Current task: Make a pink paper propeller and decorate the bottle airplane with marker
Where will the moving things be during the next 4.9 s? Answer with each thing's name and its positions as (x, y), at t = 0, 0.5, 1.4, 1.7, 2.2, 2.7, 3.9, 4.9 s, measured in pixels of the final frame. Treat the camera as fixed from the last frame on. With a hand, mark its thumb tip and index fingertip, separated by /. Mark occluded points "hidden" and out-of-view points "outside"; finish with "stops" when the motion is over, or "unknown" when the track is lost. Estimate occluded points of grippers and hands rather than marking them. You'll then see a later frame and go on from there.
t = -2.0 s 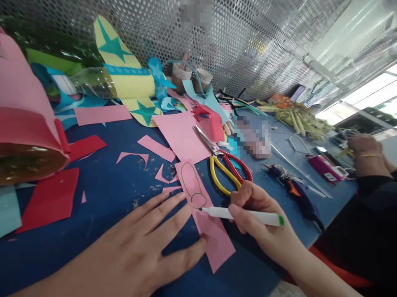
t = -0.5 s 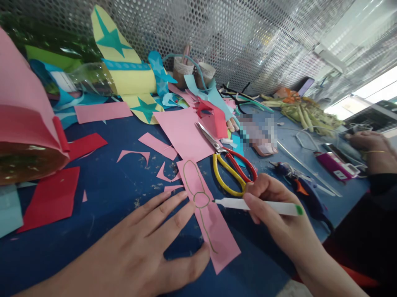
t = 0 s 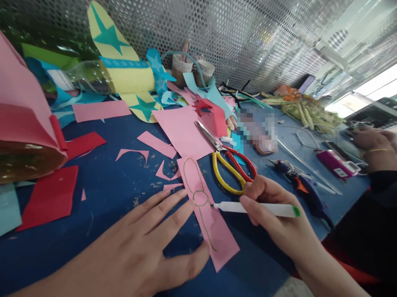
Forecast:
pink paper strip with propeller outline: (207, 211) (207, 211) (183, 212) (189, 233) (196, 253) (206, 238) stops
white marker with green end: (257, 209) (262, 214) (252, 242) (249, 238) (225, 189) (279, 229) (242, 213) (239, 211)
left hand: outside/(212, 253) outside/(213, 251) (172, 263)/(194, 226) (169, 258)/(188, 239) (172, 280)/(196, 246) (174, 264)/(212, 248) (191, 260)/(216, 237) (188, 258)/(207, 233)
right hand: (238, 196)/(253, 208) (243, 201)/(259, 215) (227, 243)/(224, 225) (238, 239)/(219, 227) (211, 190)/(208, 183) (233, 205)/(245, 215) (204, 220)/(227, 224) (198, 209)/(221, 215)

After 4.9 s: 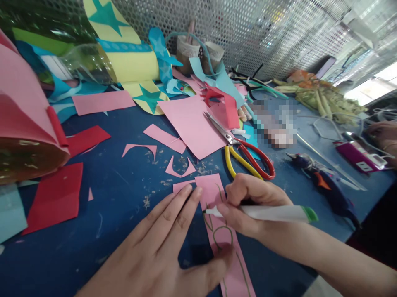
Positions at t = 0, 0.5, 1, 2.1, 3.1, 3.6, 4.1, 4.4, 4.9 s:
white marker with green end: (262, 213) (260, 211) (276, 206) (261, 198) (280, 200) (286, 206) (289, 215) (328, 184) (269, 218)
left hand: (203, 259)/(225, 234) (200, 257)/(216, 229) (203, 259)/(229, 239) (202, 252)/(235, 239) (202, 257)/(235, 238) (206, 260)/(234, 237) (205, 261)/(232, 240) (201, 263)/(235, 245) (196, 286)/(242, 260)
right hand: (214, 209)/(240, 216) (213, 203)/(235, 207) (227, 186)/(249, 198) (221, 183)/(239, 192) (239, 185)/(260, 199) (242, 193)/(267, 208) (243, 208)/(275, 222) (280, 160)/(302, 184) (231, 212)/(257, 219)

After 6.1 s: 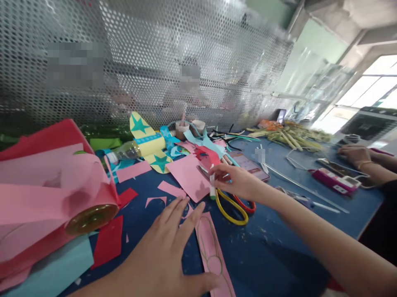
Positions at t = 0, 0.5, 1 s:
pink paper strip with propeller outline: (213, 262) (213, 262) (195, 252)
white marker with green end: (212, 182) (199, 177) (199, 177)
scissors with red and yellow handles: (225, 195) (226, 193) (246, 159)
left hand: (207, 280)/(203, 208) (193, 271)/(200, 209) (194, 235)/(184, 180)
right hand: (211, 182)/(207, 178) (226, 199)/(239, 198) (234, 164)/(232, 167)

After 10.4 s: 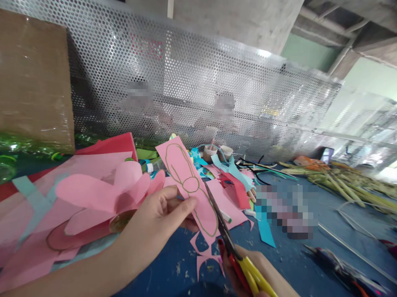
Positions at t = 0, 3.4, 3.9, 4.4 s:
pink paper strip with propeller outline: (190, 186) (201, 196) stops
left hand: (205, 203)/(192, 213) (199, 204)/(186, 222) stops

